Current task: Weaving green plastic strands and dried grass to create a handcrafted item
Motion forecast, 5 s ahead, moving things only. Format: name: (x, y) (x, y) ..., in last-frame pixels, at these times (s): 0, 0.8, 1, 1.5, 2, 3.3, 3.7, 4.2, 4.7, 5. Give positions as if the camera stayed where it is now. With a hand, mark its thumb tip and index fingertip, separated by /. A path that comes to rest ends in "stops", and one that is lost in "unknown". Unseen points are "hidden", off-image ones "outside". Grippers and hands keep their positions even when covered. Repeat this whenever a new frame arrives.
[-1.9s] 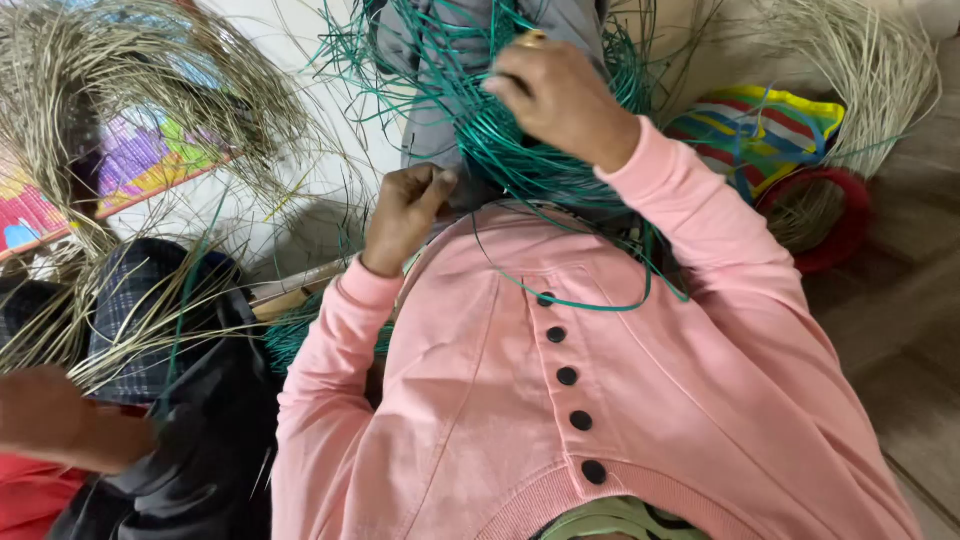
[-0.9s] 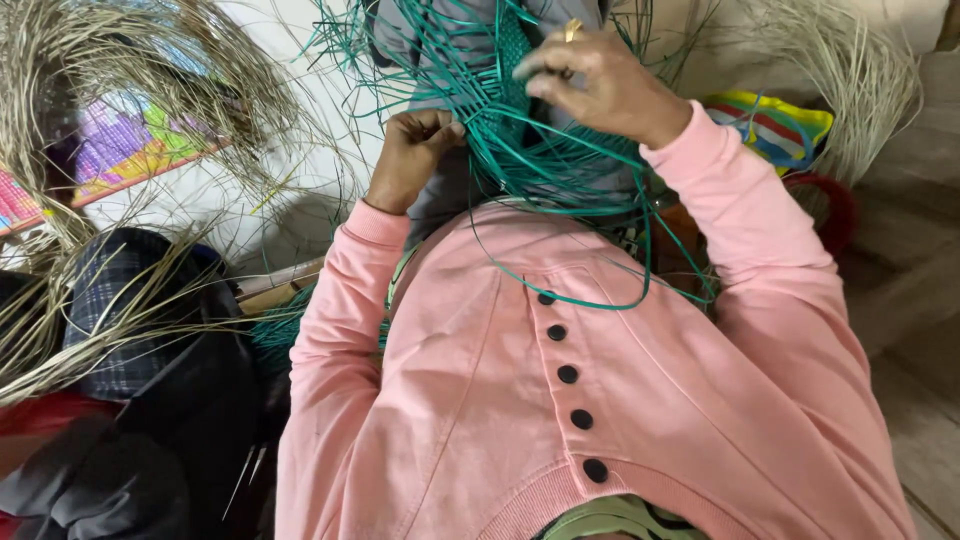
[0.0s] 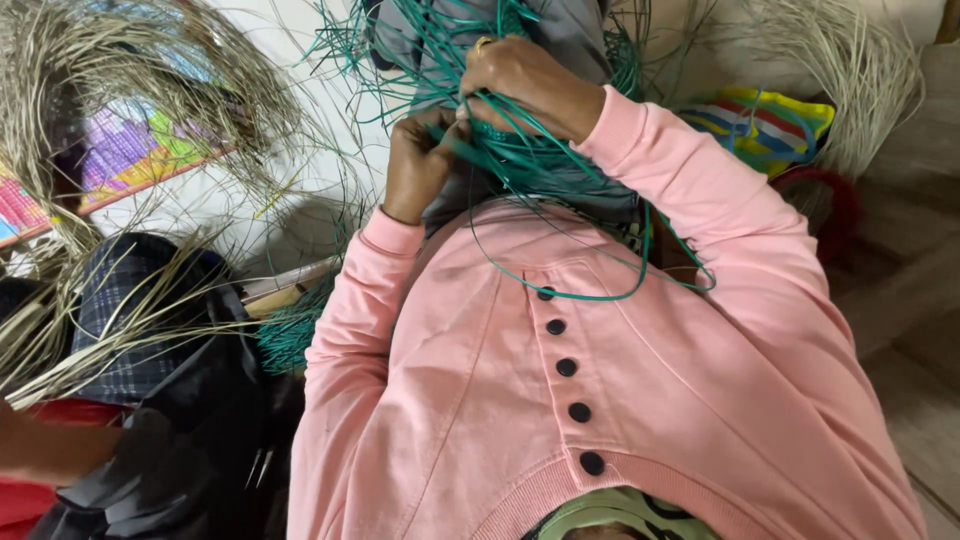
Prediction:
left hand: (464, 126)/(466, 140) (460, 127)/(464, 131) (465, 132)/(464, 125) (459, 121)/(459, 136) (470, 135)/(470, 134) (465, 122)/(454, 119) (464, 127)/(465, 130) (472, 130)/(480, 112) (457, 118)/(466, 123) (476, 124)/(485, 108)
right hand: (473, 115)/(471, 104) (486, 144)/(481, 142) (476, 109)/(482, 101) (492, 142)/(477, 140) (449, 75)/(445, 62) (482, 104)/(489, 106) (477, 108)/(481, 98) (477, 82)/(493, 82) (503, 140)/(498, 131) (479, 80)/(490, 84)

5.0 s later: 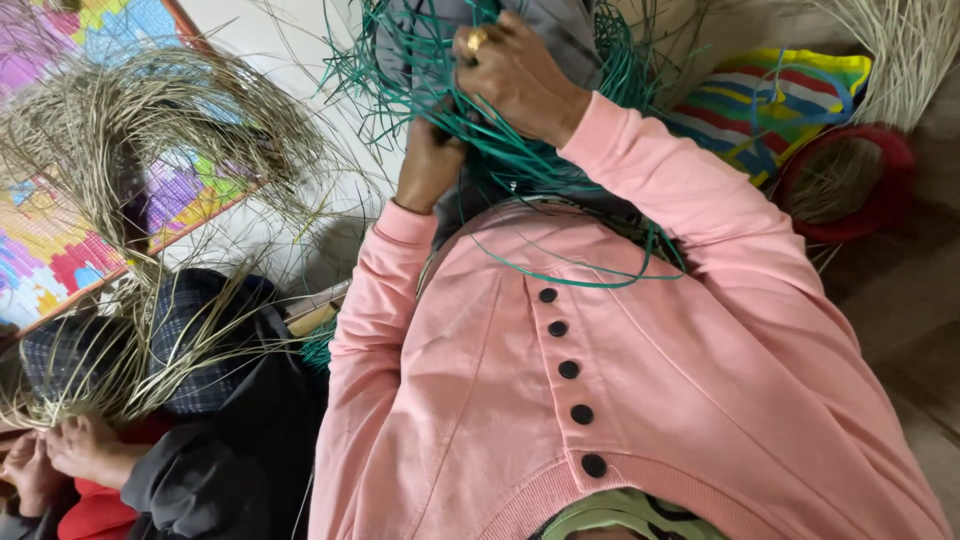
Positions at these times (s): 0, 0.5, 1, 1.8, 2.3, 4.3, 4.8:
green plastic strand weaving: (477, 99) (478, 88) (476, 87) (474, 90) (474, 93) (496, 77) (491, 79)
left hand: (470, 126)/(477, 109) (446, 129)/(456, 134) (461, 128)/(473, 117) (471, 126)/(474, 106) (459, 123)/(471, 119) (481, 105)/(476, 93) (464, 114)/(462, 98)
right hand: (458, 84)/(470, 87) (504, 134)/(485, 114) (494, 129)/(488, 120) (474, 105)/(480, 88) (471, 69)/(463, 56) (932, 105)/(927, 78) unknown

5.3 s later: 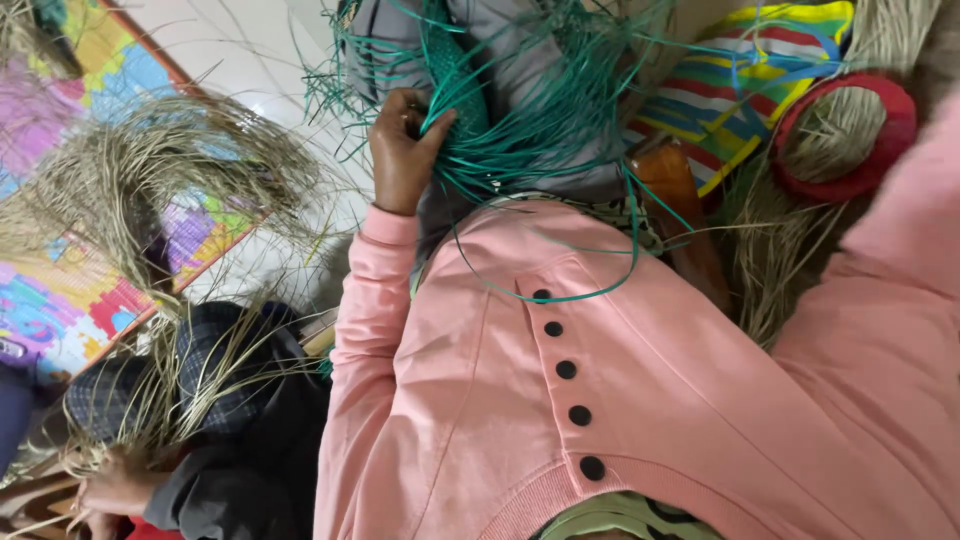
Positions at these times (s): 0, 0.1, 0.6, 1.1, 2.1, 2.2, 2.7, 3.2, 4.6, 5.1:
green plastic strand weaving: (462, 93) (460, 94) (456, 104) (457, 110) (444, 99) (443, 100) (438, 116) (443, 121) (445, 120) (441, 99)
left hand: (450, 118)/(428, 109) (451, 119)/(434, 105) (429, 119)/(420, 110) outside/(6, 30) (425, 130)/(430, 132) (424, 133)/(427, 129) (427, 131)/(429, 126) (434, 134)/(435, 126) (437, 128)/(433, 145) (437, 125)/(430, 120)
right hand: (739, 47)/(712, 30) (658, 66)/(630, 52) (499, 169)/(505, 165) (502, 178)/(517, 166) (646, 112)/(627, 6) (574, 81)/(544, 31) (409, 100)/(398, 112) (431, 119)/(433, 116) (422, 58)/(423, 69) (470, 178)/(484, 139)

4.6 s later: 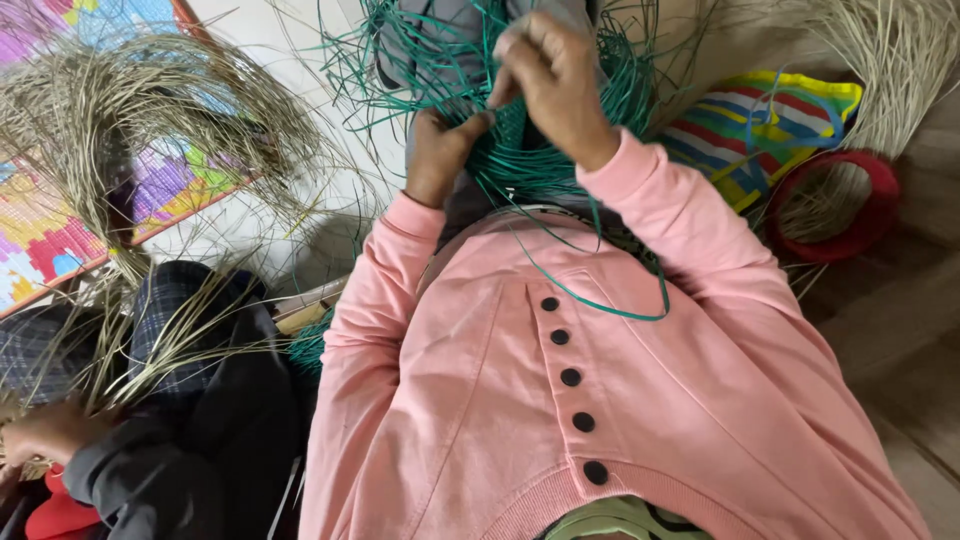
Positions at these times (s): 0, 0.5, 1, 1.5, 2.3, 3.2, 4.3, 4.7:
green plastic strand weaving: (501, 114) (495, 93) (496, 78) (511, 87) (514, 93) (513, 100) stops
left hand: (484, 121)/(476, 137) (491, 117)/(484, 112) (495, 143)/(495, 142) (503, 141)/(498, 146) (500, 132)/(498, 127) (477, 165)/(465, 174) (475, 159)/(482, 167) (491, 165)/(495, 169)
right hand: (504, 47)/(501, 58) (503, 177)/(526, 142) (524, 148)/(533, 82) (510, 156)/(538, 136) (493, 197)/(503, 195) (483, 211)/(497, 214) (528, 149)/(560, 154) (504, 168)/(544, 176)

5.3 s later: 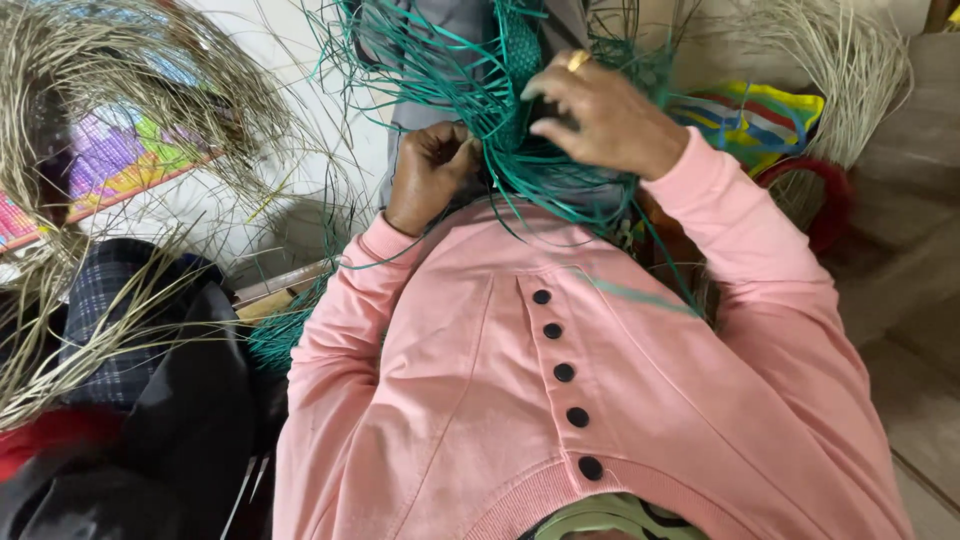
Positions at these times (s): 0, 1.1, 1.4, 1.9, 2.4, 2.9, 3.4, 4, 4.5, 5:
green plastic strand weaving: (507, 90) (490, 79) stops
left hand: (474, 149)/(478, 153) (461, 163)/(466, 164) (473, 157)/(468, 161) (468, 147)/(474, 153) (469, 161)/(471, 148) (469, 149)/(474, 151) (467, 154)/(466, 161) (478, 152)/(476, 144) (472, 149)/(478, 132) (471, 146)/(481, 136)
right hand: (543, 128)/(528, 95) (489, 132)/(482, 133) (484, 134)/(477, 134) (492, 158)/(476, 149) (479, 141)/(467, 131) (499, 158)/(480, 150) (493, 151)/(477, 140) (471, 127)/(472, 107) (496, 144)/(476, 135) (507, 145)/(489, 142)

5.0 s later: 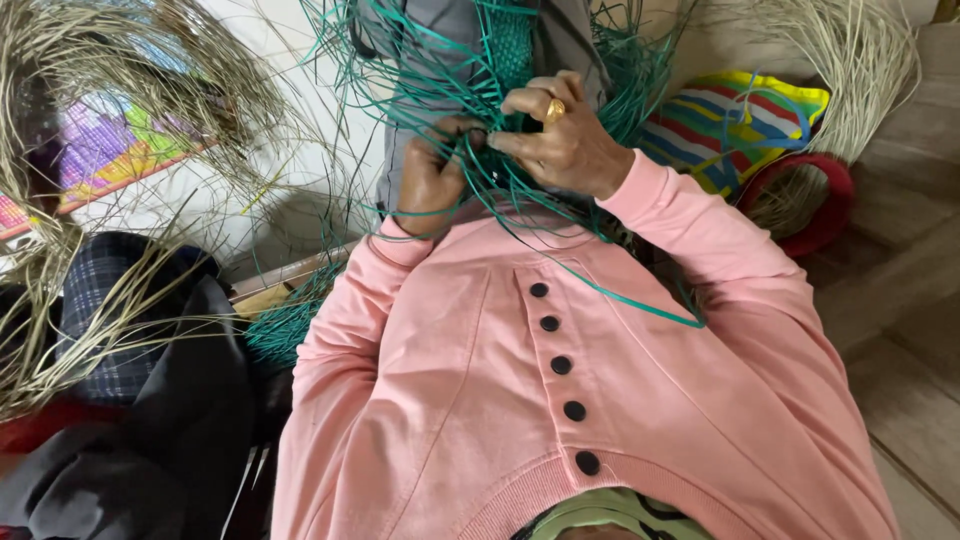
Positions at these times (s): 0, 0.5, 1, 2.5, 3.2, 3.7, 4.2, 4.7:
left hand: (474, 142)/(484, 132) (488, 143)/(477, 146) (479, 130)/(484, 127) (492, 137)/(482, 132) (489, 121)/(481, 126) (489, 113)/(474, 115) (492, 125)/(474, 131) (490, 106)/(469, 118)
right hand: (510, 142)/(492, 138) (486, 112)/(485, 105) (518, 145)/(494, 134) (507, 113)/(502, 109) (524, 182)/(516, 157) (534, 185)/(490, 114) (476, 144)/(480, 110) (580, 232)/(586, 202)

